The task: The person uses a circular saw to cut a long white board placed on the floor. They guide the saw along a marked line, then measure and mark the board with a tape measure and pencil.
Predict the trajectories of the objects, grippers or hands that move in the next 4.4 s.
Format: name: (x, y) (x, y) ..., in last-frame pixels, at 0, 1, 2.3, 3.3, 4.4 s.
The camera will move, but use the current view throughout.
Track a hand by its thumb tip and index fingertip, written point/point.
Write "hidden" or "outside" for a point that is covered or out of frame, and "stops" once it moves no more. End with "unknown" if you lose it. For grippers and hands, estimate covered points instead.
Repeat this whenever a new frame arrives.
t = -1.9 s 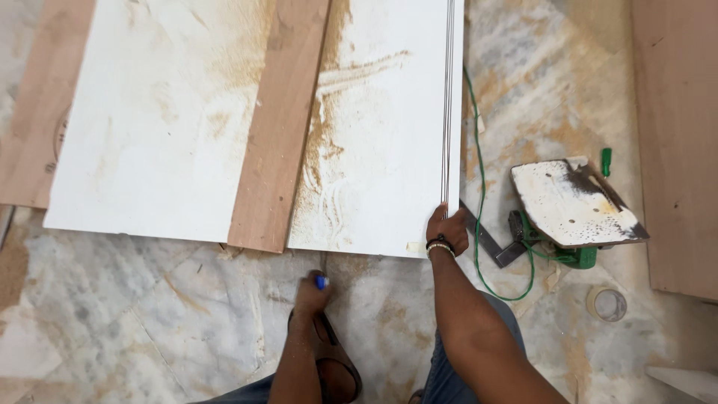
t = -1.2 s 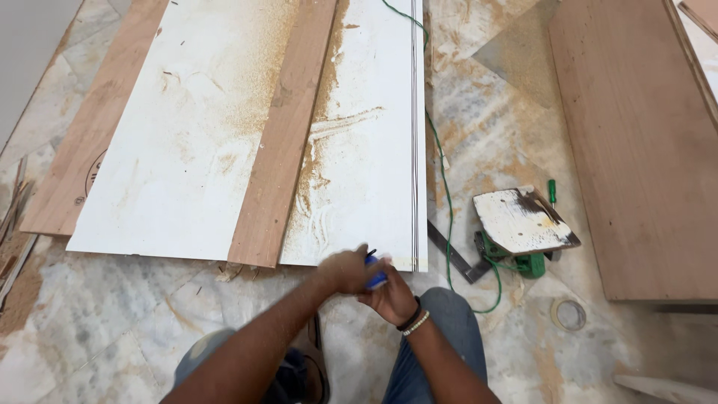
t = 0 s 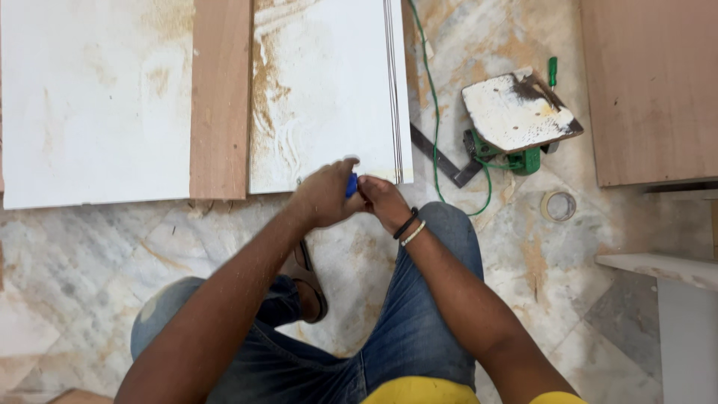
blue tape measure: (351, 185) (310, 181) stops
left hand: (362, 192)/(352, 160) (320, 181)/(314, 179) stops
right hand: (363, 174)/(351, 184) (414, 168)/(420, 175) (527, 111)/(509, 118) (377, 176)/(371, 173) (368, 179)/(363, 175)

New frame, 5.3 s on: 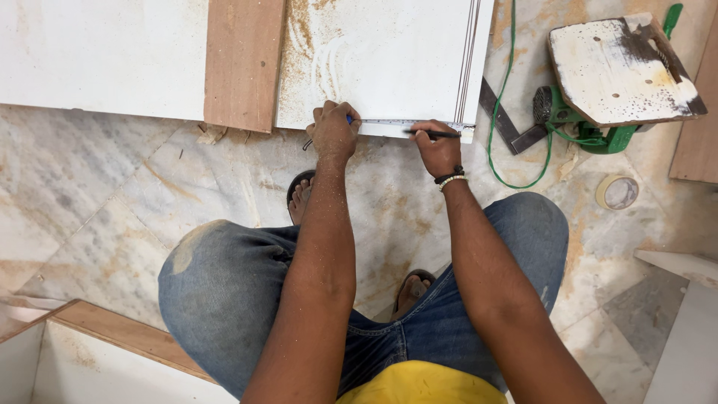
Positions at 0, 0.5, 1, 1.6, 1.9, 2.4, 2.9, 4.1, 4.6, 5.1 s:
black pen: (433, 134) (479, 139) (482, 139) (488, 134) (447, 134) (432, 133) (431, 134) (474, 117) (519, 116) (516, 99)
right hand: (421, 134)/(415, 133) (474, 128)/(481, 122) (474, 126)/(476, 127) (483, 117)/(482, 117) (435, 122)/(430, 118) (416, 131)/(411, 126) (415, 132)/(409, 126) (466, 106)/(454, 101) (505, 107)/(501, 100) (504, 94)/(508, 89)

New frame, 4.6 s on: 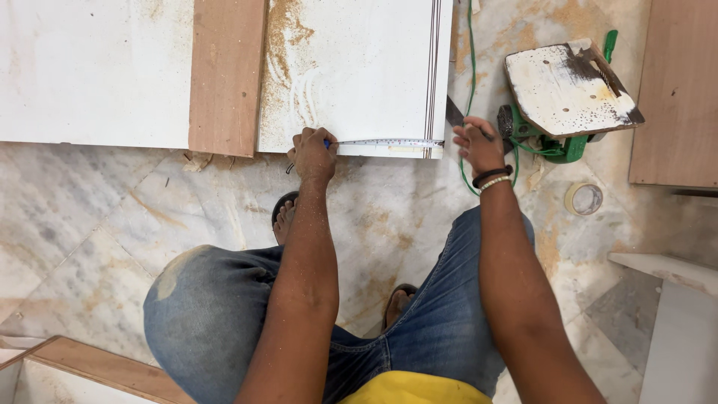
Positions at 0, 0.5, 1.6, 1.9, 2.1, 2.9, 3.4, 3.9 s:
blue tape measure: (325, 143) (331, 145) (329, 155) (342, 161) (349, 168) (347, 189) stops
black pen: (484, 134) (480, 119) (442, 122) (445, 116) (449, 117) (464, 125) (456, 124) (457, 126)
left hand: (336, 147)/(333, 144) (343, 144)/(337, 145) (341, 164)/(339, 163) (351, 172)/(349, 169) (357, 174)/(349, 175) (388, 194)/(359, 180) (382, 198)/(353, 183) (385, 200)/(359, 180)
right hand: (470, 126)/(467, 120) (469, 114)/(472, 110) (429, 118)/(442, 119) (426, 111)/(447, 99) (429, 114)/(446, 103) (444, 121)/(458, 112) (436, 120)/(448, 112) (439, 124)/(448, 116)

